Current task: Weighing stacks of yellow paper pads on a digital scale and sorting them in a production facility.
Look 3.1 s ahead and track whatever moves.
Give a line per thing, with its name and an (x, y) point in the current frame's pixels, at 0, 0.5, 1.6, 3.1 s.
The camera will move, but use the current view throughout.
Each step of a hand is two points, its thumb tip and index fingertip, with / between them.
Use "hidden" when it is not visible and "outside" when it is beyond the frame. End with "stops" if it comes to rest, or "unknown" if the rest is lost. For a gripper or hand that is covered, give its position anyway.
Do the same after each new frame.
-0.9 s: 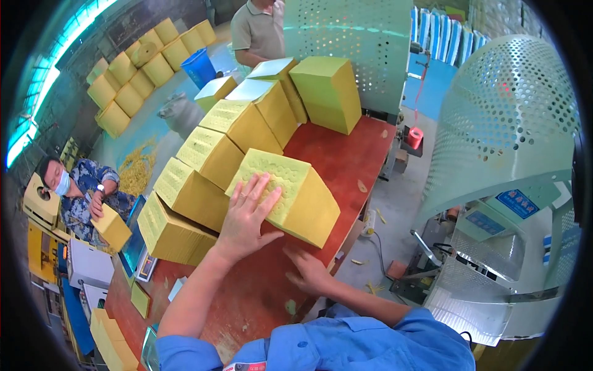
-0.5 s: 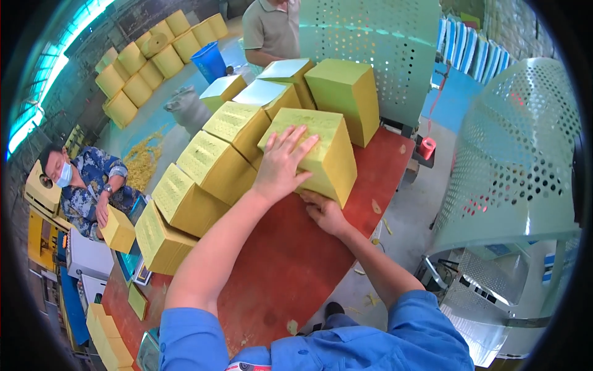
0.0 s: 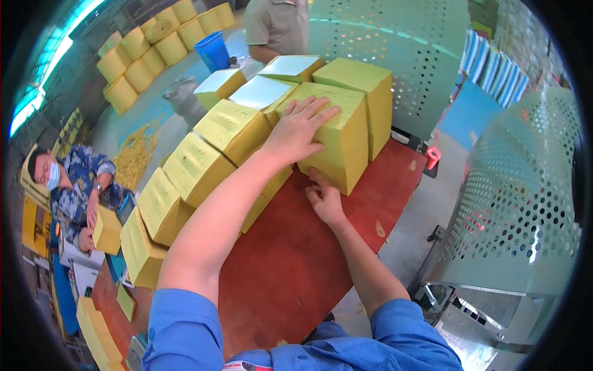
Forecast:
tall stack of yellow paper pads: (330, 135) (312, 157) stops
left hand: (320, 148)/(335, 107) (261, 332)/(251, 317) unknown
right hand: (311, 190)/(312, 171) (319, 211)/(314, 211) outside outside

